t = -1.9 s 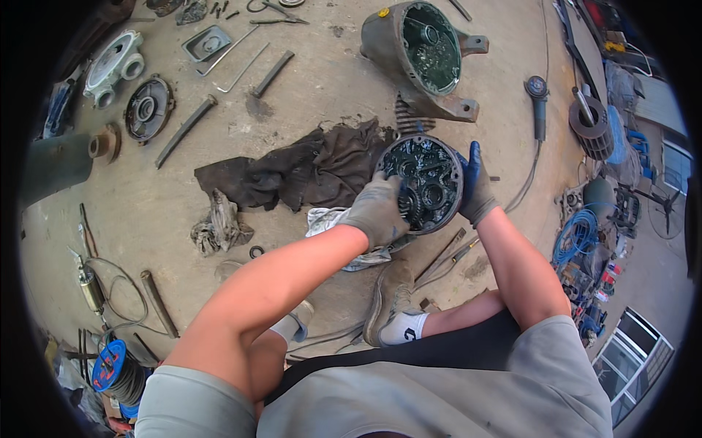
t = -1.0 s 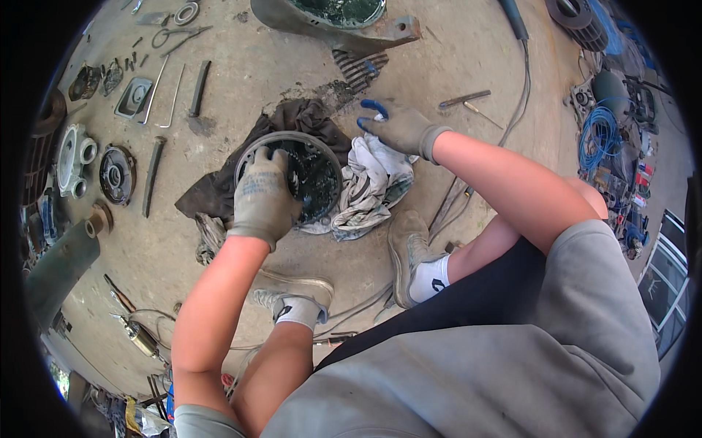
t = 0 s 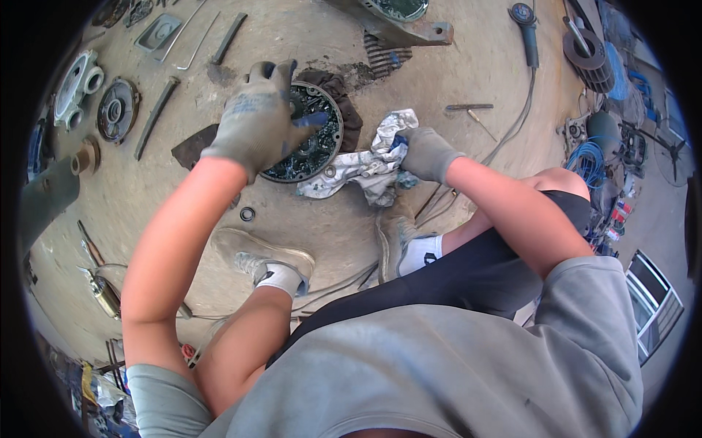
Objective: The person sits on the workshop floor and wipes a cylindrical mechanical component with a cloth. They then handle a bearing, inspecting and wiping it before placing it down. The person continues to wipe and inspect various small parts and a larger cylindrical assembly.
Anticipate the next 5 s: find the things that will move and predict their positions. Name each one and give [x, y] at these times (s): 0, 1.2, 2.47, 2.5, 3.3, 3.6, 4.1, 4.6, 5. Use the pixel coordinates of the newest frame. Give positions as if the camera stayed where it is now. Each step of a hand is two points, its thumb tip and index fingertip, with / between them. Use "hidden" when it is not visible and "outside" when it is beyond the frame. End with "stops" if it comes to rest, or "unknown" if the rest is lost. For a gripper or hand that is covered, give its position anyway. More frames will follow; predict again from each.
stained white cloth with black print: [371, 162] [345, 182] [423, 152] [423, 153] [477, 165] [462, 151] [450, 169] [443, 162] [440, 147]
left hand: [307, 117]/[280, 65] [397, 162]/[386, 158] [476, 163]/[474, 137] [475, 164]/[475, 137] [480, 156]/[461, 145] [464, 151]/[447, 140] [439, 144]/[440, 152] [432, 149]/[431, 140] [421, 174]/[416, 161]
right hand: [398, 156]/[398, 145] [433, 147]/[388, 156] [477, 150]/[468, 145] [477, 150]/[469, 144] [481, 161]/[470, 149] [450, 176]/[462, 150] [467, 155]/[443, 142] [451, 163]/[449, 149] [444, 159]/[462, 138]

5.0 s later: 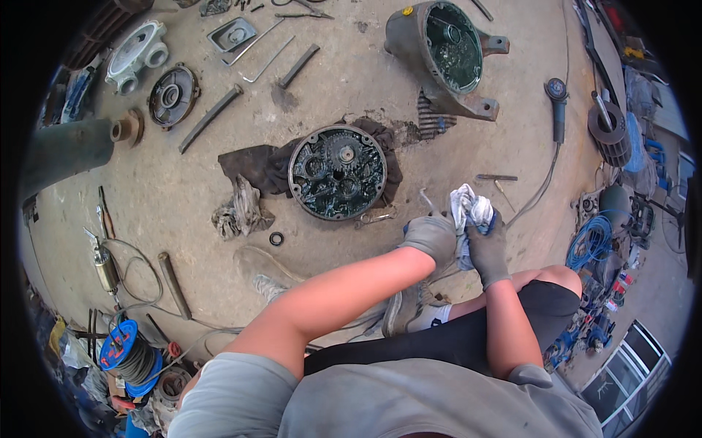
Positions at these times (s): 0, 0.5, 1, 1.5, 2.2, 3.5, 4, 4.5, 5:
stained white cloth with black print: [468, 214] [434, 204] hidden hidden [393, 249] [438, 224] [410, 216] stops
small black seal ring: [276, 239] [276, 239] hidden hidden [279, 237] [191, 240] [151, 350] [145, 361] [138, 352]
left hand: [447, 235]/[443, 222] [521, 383]/[520, 359] [402, 260]/[391, 227] [279, 224]/[281, 194] [285, 251]/[275, 231] [200, 250]/[192, 205] [141, 346]/[175, 300] [138, 352]/[161, 325] [124, 340]/[149, 314]
right hand: [468, 224]/[488, 207] [402, 235]/[419, 191] [302, 203]/[308, 154] [366, 66]/[230, 110] [572, 82]/[475, 49] [422, 219]/[414, 185] [245, 340]/[155, 268] [411, 153]/[353, 184] [485, 157]/[481, 156]

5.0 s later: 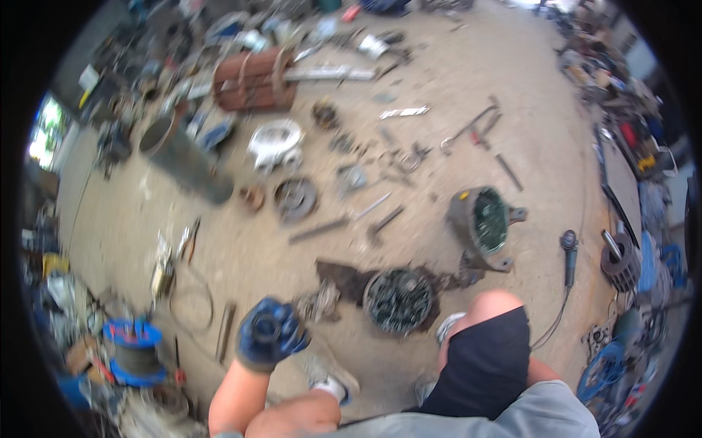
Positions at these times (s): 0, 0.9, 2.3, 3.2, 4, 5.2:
stained white cloth with black print: [448, 327] [485, 344] hidden hidden hidden hidden
left hand: [242, 318]/[275, 316] [290, 296]/[307, 288] [544, 220]/[485, 201] unknown
right hand: [504, 303]/[501, 303] [477, 346]/[477, 353] unknown

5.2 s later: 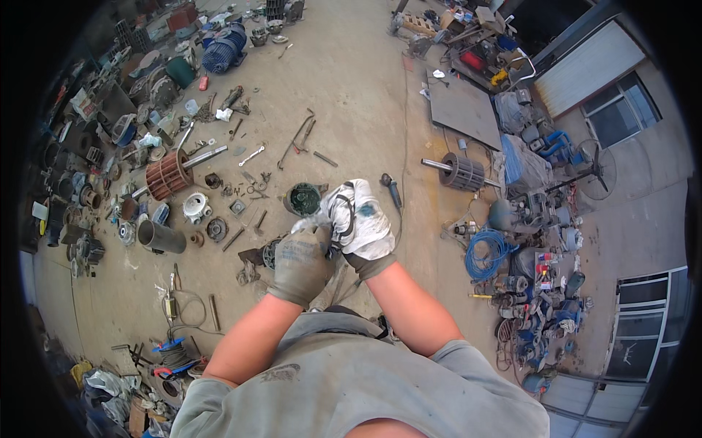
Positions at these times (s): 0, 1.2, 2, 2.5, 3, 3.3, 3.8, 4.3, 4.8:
stained white cloth with black print: [356, 219] [358, 198] [364, 202] [272, 241] [209, 242] [183, 244] [191, 253] [164, 270] [161, 274]
small black seal ring: hidden hidden [320, 218] [238, 227] [162, 237] [146, 234] [144, 241] [143, 248] [134, 257]
left hand: [332, 249]/[327, 228] [288, 210]/[315, 185] [324, 241]/[332, 220] [252, 247]/[221, 209] [178, 257]/[149, 221] [139, 247]/[144, 218] [155, 253]/[158, 242] [134, 255]/[143, 250] [127, 262]/[132, 259]
right hand: [335, 202]/[334, 203] [344, 163]/[340, 163] [332, 185]/[332, 181] [234, 251]/[225, 240] [178, 237]/[171, 210] [161, 249]/[151, 231] [174, 260]/[163, 241] [143, 268]/[138, 243] [143, 276]/[139, 250]

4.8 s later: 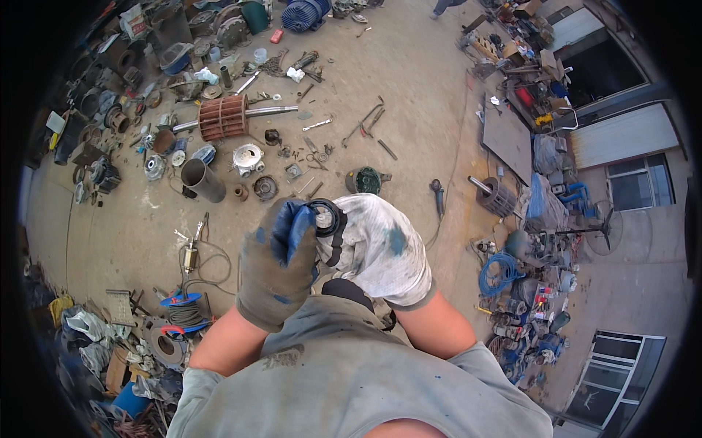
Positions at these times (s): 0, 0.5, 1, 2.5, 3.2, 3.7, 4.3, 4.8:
stained white cloth with black print: [378, 247] [377, 243] [378, 236] [372, 243] [393, 251] [427, 245] [464, 245] [509, 259]
small black seal ring: [321, 217] [303, 211] [336, 193] hidden [309, 225] [337, 194] [426, 125] [461, 119]
left hand: [309, 221]/[309, 219] [300, 254]/[302, 234] [336, 212]/[326, 201] [308, 272]/[305, 207] [276, 235]/[312, 188] [285, 180]/[354, 168] [412, 114]/[433, 117] [458, 107]/[464, 115]
right hand: [330, 244]/[328, 210] [341, 266]/[320, 232] [331, 228]/[332, 205] [321, 251]/[314, 238] [345, 255]/[344, 251] [383, 239]/[394, 230] [435, 230]/[436, 219] [500, 251]/[496, 238]

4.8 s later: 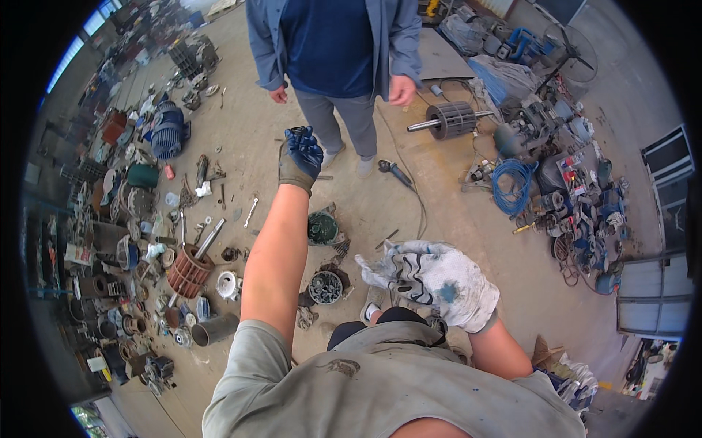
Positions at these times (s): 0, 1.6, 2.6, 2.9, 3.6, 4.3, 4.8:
stained white cloth with black print: [434, 280] [404, 276] [341, 326] [317, 330] [293, 356] [263, 382] [305, 363]
left hand: [286, 129]/[299, 129] [304, 408]/[313, 405] [315, 333]/[300, 320] [305, 331]/[315, 313] [287, 362]/[283, 349] [254, 386]/[258, 380] [295, 372]/[296, 362]
right hand: [410, 287]/[403, 264] [403, 267]/[396, 251] [323, 358]/[304, 341] [298, 339]/[288, 318] [279, 378]/[266, 366] [388, 323]/[396, 317] [325, 360]/[322, 323]

